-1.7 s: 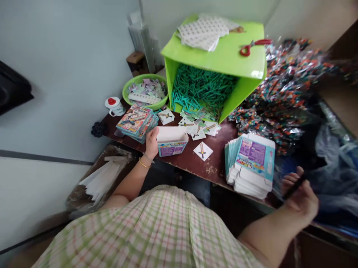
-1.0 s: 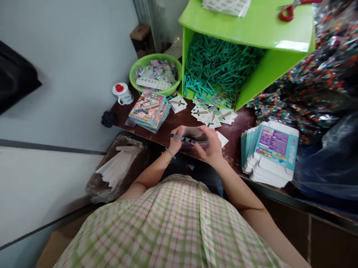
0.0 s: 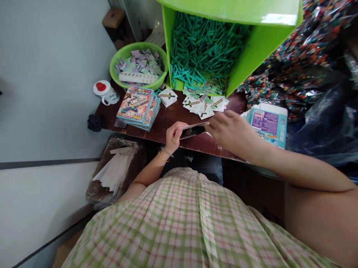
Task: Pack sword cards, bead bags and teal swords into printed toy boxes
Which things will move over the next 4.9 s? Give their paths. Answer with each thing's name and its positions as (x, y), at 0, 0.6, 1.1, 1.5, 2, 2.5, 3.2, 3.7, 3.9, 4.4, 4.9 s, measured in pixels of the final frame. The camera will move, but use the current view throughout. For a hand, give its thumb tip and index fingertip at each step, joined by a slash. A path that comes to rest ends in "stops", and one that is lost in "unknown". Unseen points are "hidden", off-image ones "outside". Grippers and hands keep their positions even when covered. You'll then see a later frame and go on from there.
printed teal toy box: (192, 132) (184, 136) (189, 136) (193, 137) (193, 136) (193, 135) (197, 130) (193, 131) (195, 134) (191, 137) (188, 137)
left hand: (180, 127)/(187, 129) (176, 128)/(184, 131) (182, 127)/(190, 131) (187, 129)/(195, 134) (185, 126)/(193, 131) (185, 126)/(193, 130) (183, 128)/(189, 125) (190, 126)/(187, 117) (189, 129)/(189, 120) (192, 129)/(191, 126) (189, 132)/(192, 128)
right hand: (212, 128)/(209, 131) (188, 138)/(193, 143) (193, 134)/(188, 134) (193, 143)/(186, 140) (195, 141)/(187, 138) (193, 136)/(191, 140) (209, 123)/(204, 117) (204, 132)/(203, 127) (204, 130)/(204, 130) (196, 131)/(187, 126) (193, 135)/(186, 132)

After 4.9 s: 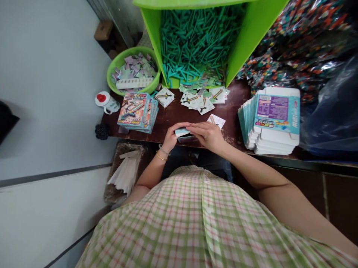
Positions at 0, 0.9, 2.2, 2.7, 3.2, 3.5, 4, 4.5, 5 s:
printed teal toy box: (186, 135) (196, 129) (132, 104) stops
printed teal toy box: (277, 112) (277, 112) (282, 110) (209, 125) (192, 126) (186, 137) (180, 148) (180, 151) (179, 152)
left hand: (186, 129)/(189, 125) (192, 141)/(186, 128) (163, 121)/(155, 110) (208, 130)/(207, 127) (193, 141)/(190, 133) (179, 128)/(168, 120) (168, 134)/(168, 135) unknown
right hand: (190, 132)/(184, 130) (199, 138)/(213, 120) (248, 123)/(263, 114) (207, 149)/(205, 138) (201, 133)/(206, 118) (195, 141)/(194, 130) (191, 135)/(187, 139) (180, 129)/(179, 134) (177, 136)/(175, 137)

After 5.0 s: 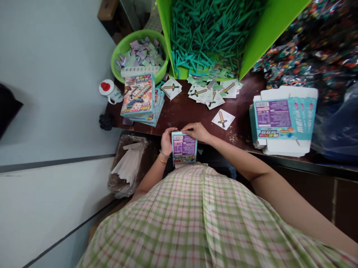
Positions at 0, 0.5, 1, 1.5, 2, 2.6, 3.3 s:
printed teal toy box: (184, 147) (183, 145) (186, 124) (186, 121) (184, 124) (174, 119) (177, 123)
white sword card: (223, 119) (223, 119) (223, 119) (226, 116) (225, 132) (219, 110) (219, 110)
left hand: (169, 128)/(175, 129) (173, 129)/(175, 132) (165, 118)/(170, 115) (195, 140)/(194, 127) (205, 140)/(206, 130) (165, 113)/(171, 112) (158, 117)/(167, 118)
right hand: (182, 131)/(180, 131) (189, 134)/(187, 132) (189, 134)/(189, 119) (212, 121)/(210, 114) (230, 142)/(224, 138) (248, 99)/(241, 104) (213, 87)/(209, 81)

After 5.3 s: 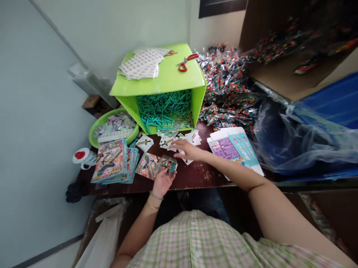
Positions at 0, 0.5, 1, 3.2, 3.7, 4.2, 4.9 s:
clear bag of colored beads: (167, 165) (161, 170) (160, 167) (187, 179) (189, 179) (189, 172) (179, 172)
teal plastic sword: hidden hidden hidden (183, 176) (187, 178) (188, 171) (183, 174)
left hand: (169, 167)/(168, 167) (163, 170)/(160, 166) (162, 164)/(159, 163) (188, 176)/(186, 175) (192, 176)/(190, 175) (190, 169)/(188, 169) (176, 168)/(179, 173)
right hand: (172, 157)/(167, 149) (164, 133)/(166, 129) (158, 130)/(159, 130) unknown

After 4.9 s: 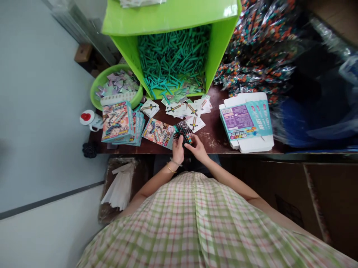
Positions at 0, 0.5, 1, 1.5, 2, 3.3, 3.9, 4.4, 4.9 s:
printed teal toy box: (159, 133) (161, 134) (163, 129) (170, 129) (165, 126) (176, 135) (172, 138) (172, 137) (182, 135)
black plastic pegboard: (183, 131) (203, 136) (183, 130) (188, 126) (160, 118) hidden hidden hidden hidden
clear bag of colored beads: (184, 137) (199, 139) (183, 140) (189, 128) hidden hidden hidden hidden hidden
left hand: (182, 133)/(185, 138) (171, 146)/(174, 137) (170, 134)/(171, 124) (180, 134)/(183, 126) (148, 116)/(155, 116) (160, 132)/(166, 127) (169, 134)/(171, 129) (162, 140)/(166, 129) (175, 144)/(170, 135)
right hand: (184, 143)/(189, 134) (204, 142)/(205, 136) (183, 139)/(182, 131) (189, 122)/(184, 118) (168, 132)/(163, 122) (184, 125)/(181, 128) (177, 136)/(169, 133) (177, 137)/(171, 134) (178, 140)/(178, 126)

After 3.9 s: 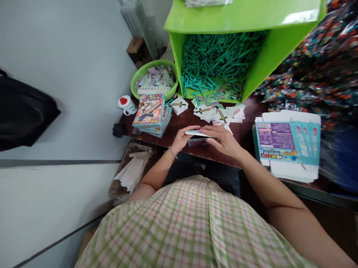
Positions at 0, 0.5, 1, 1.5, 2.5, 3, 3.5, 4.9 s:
printed teal toy box: (197, 138) (198, 136) (208, 138) (215, 145) (148, 108) stops
printed teal toy box: (281, 141) (281, 141) (281, 141) (281, 141) (281, 141) (281, 141) (281, 141) (221, 139)
left hand: (198, 133)/(200, 128) (189, 137)/(195, 127) (198, 145)/(194, 135) (206, 160)/(204, 142) (117, 110)/(120, 107) (121, 104)/(139, 108) (135, 106)/(142, 103) (213, 140)/(210, 138)
right hand: (206, 136)/(198, 131) (204, 138)/(198, 133) (204, 141)/(208, 127) (230, 143)/(235, 123) (207, 146)/(203, 143) (149, 136)/(152, 122) (178, 137)/(176, 130) (233, 140)/(239, 131)

